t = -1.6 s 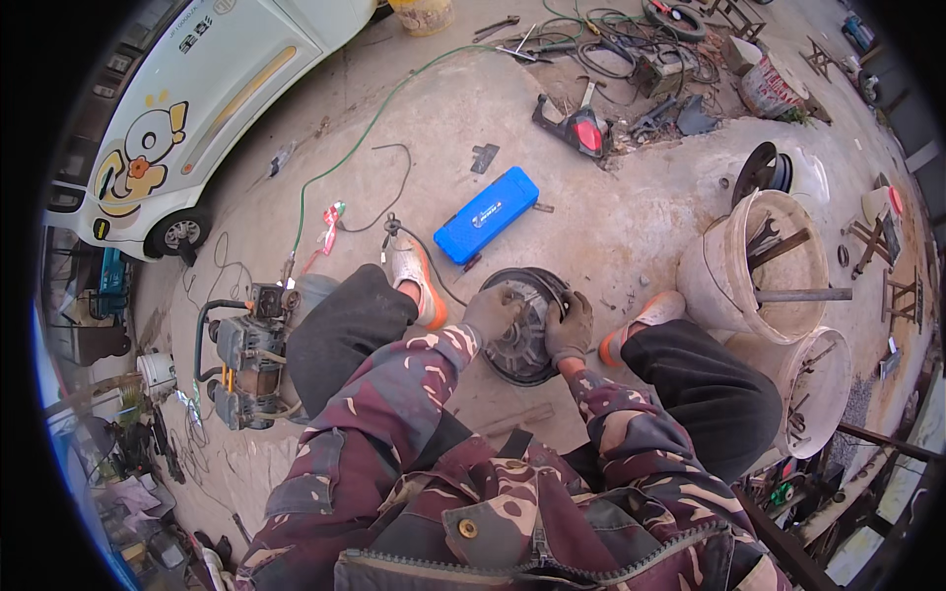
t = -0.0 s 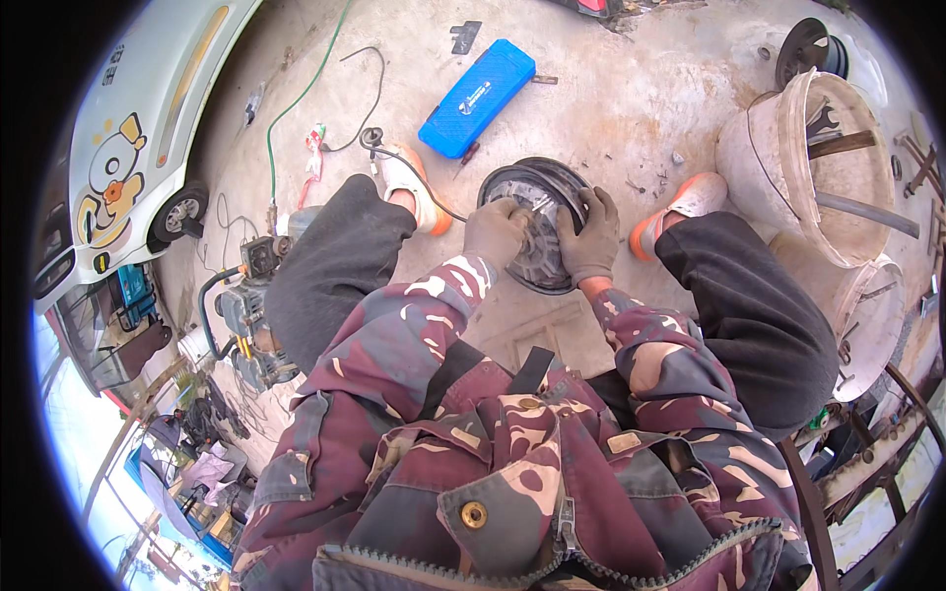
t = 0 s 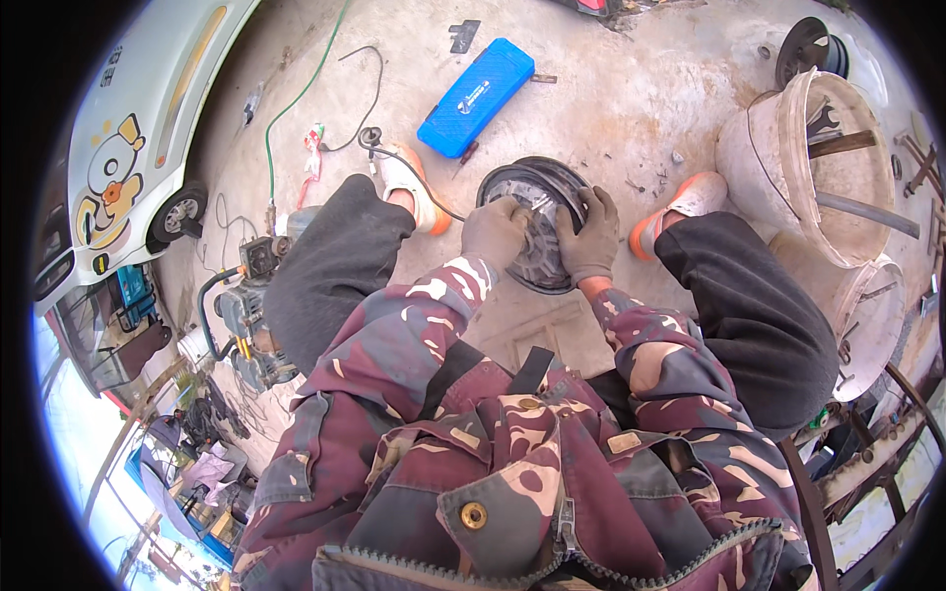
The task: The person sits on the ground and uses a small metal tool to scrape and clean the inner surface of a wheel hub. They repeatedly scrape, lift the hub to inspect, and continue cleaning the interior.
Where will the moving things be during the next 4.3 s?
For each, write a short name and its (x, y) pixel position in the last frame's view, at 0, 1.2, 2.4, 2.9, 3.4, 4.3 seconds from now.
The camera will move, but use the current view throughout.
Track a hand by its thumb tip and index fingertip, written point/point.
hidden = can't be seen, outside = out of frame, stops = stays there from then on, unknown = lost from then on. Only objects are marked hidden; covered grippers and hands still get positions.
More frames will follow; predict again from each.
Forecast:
left hand: (522, 210)/(518, 212) (529, 226)/(517, 225) (533, 222)/(517, 227) (522, 218)/(540, 240) (529, 217)/(541, 232) (530, 215)/(521, 211)

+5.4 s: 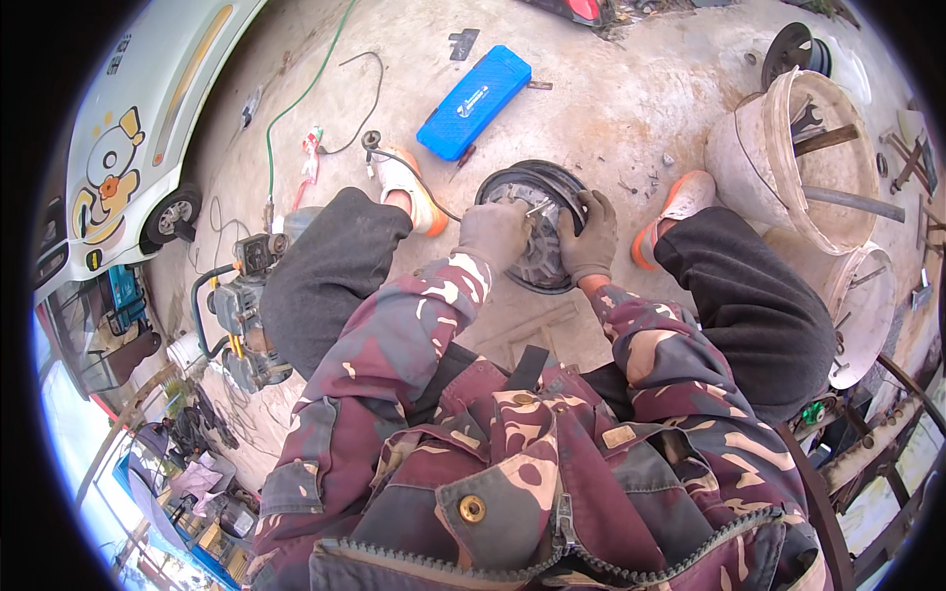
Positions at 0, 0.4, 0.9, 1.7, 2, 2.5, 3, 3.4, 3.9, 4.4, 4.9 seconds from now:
left hand: (528, 226)/(516, 216) (521, 211)/(535, 242) (525, 223)/(511, 225) (516, 212)/(534, 234) (520, 211)/(533, 232) (526, 227)/(517, 223) (519, 205)/(537, 222) (523, 222)/(514, 220) (526, 208)/(527, 212) (528, 218)/(528, 198) (528, 219)/(535, 226)

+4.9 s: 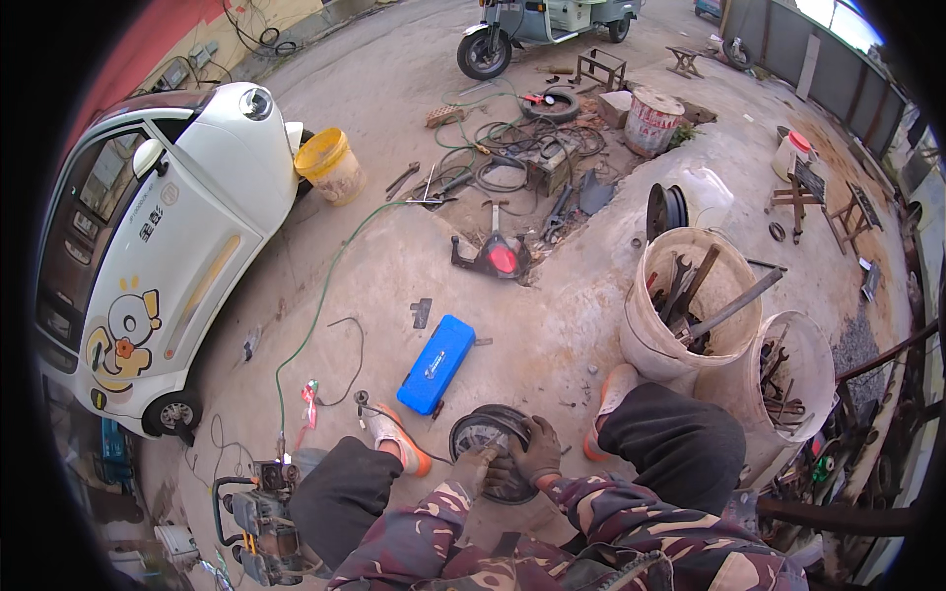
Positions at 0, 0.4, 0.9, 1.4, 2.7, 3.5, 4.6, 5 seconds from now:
left hand: (492, 450)/(499, 454) (483, 447)/(474, 444) (485, 435)/(483, 423) (491, 446)/(488, 435) (490, 446)/(489, 426) (495, 445)/(495, 449) (491, 450)/(489, 431) (492, 443)/(502, 451)

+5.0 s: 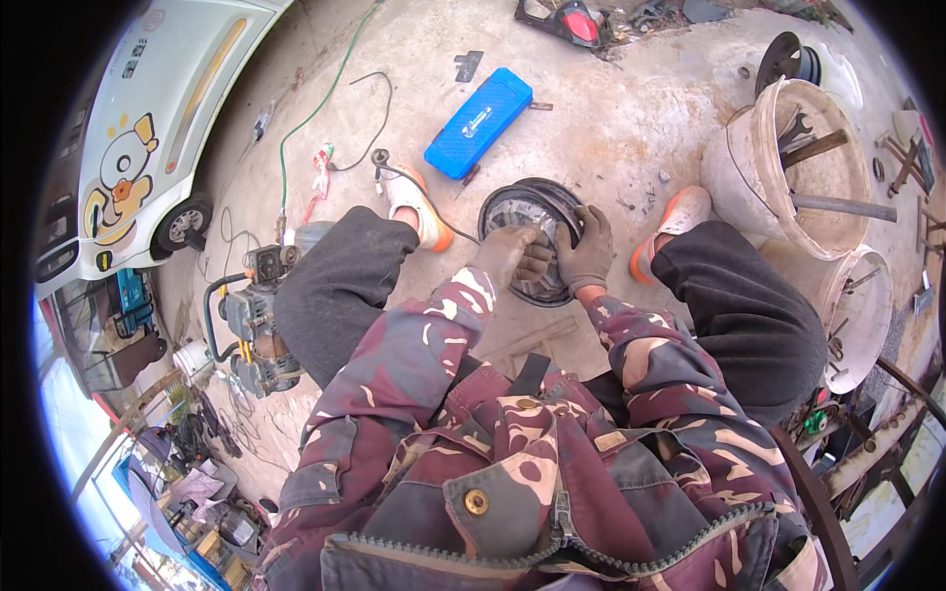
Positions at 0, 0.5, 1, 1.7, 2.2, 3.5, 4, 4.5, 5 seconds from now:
left hand: (532, 228)/(541, 240) (526, 229)/(537, 240) (532, 236)/(535, 224) (538, 227)/(540, 237) (528, 234)/(524, 225) (527, 223)/(536, 243) (544, 233)/(530, 232) (530, 210)/(556, 238) (538, 246)/(526, 249)

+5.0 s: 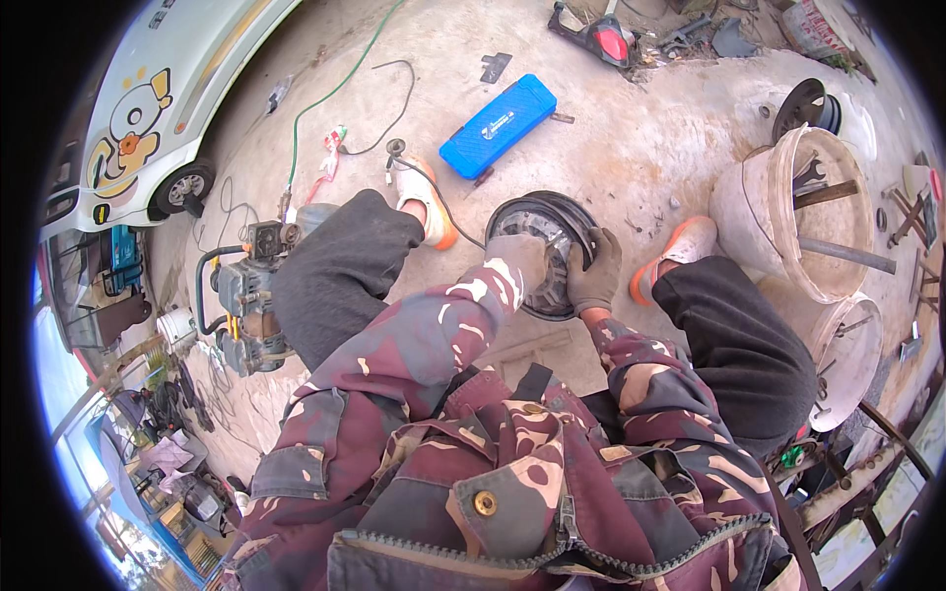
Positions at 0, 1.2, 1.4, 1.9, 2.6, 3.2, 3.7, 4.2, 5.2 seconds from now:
black wheel hub with cable: (544, 254) (543, 255) (538, 261) (516, 271) (487, 319) (518, 316) (522, 285) (515, 279) (526, 277)
small thin metal tool: (554, 238) (543, 229) (513, 216) (504, 185) (508, 145) (570, 221) (534, 219) (520, 208) (532, 204)
left hand: (544, 257)/(531, 258) (528, 241)/(521, 240) (510, 223)/(509, 226) (491, 201)/(500, 201) (493, 171)/(504, 169) (561, 235)/(557, 224) (528, 232)/(526, 224) (518, 215)/(512, 213) (530, 216)/(518, 217)
right hand: (576, 245)/(594, 230) (570, 234)/(590, 221) (571, 227)/(590, 215) (587, 234)/(613, 229) (577, 279)/(576, 277) (533, 291)/(528, 274) (534, 304)/(543, 312) (531, 297)/(539, 305) (526, 291)/(538, 284)

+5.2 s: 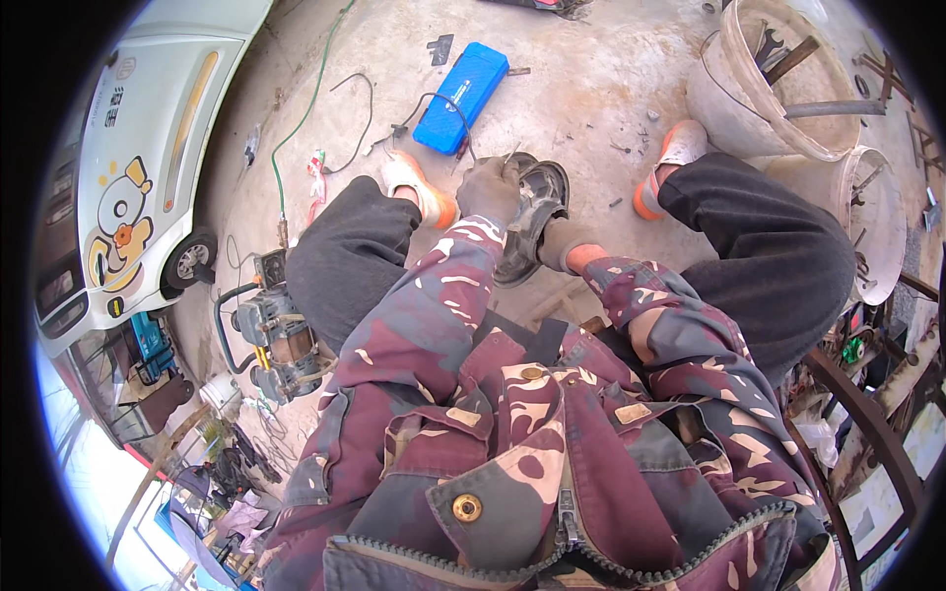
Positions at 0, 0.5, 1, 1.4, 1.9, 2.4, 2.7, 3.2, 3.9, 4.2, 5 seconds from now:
black wheel hub with cable: (525, 219) (543, 216) (545, 220) (543, 215) (533, 208) (510, 198) (494, 194) (485, 205) stops
small thin metal tool: (511, 152) (536, 156) (537, 152) (525, 143) (553, 145) (539, 118) (553, 85) (646, 103) (606, 127) (582, 141) hidden
left hand: (513, 163)/(502, 170) (539, 170)/(529, 172) (539, 161)/(528, 166) (528, 153)/(517, 157) (544, 157)/(540, 154) (521, 147)/(514, 129) (493, 138)/(489, 135) (463, 110)/(460, 114) (454, 99)/(455, 88) (421, 115)/(428, 99) (421, 81)/(407, 56)
right hand: (535, 242)/(547, 233) (537, 250)/(540, 241) (541, 248)/(548, 243) (561, 217)/(571, 219) (547, 118)/(546, 126) (538, 95)/(536, 100) (557, 58)/(545, 66) (635, 78)/(629, 84) (598, 130)/(609, 129) (580, 145)/(590, 143) (458, 59)/(458, 69)

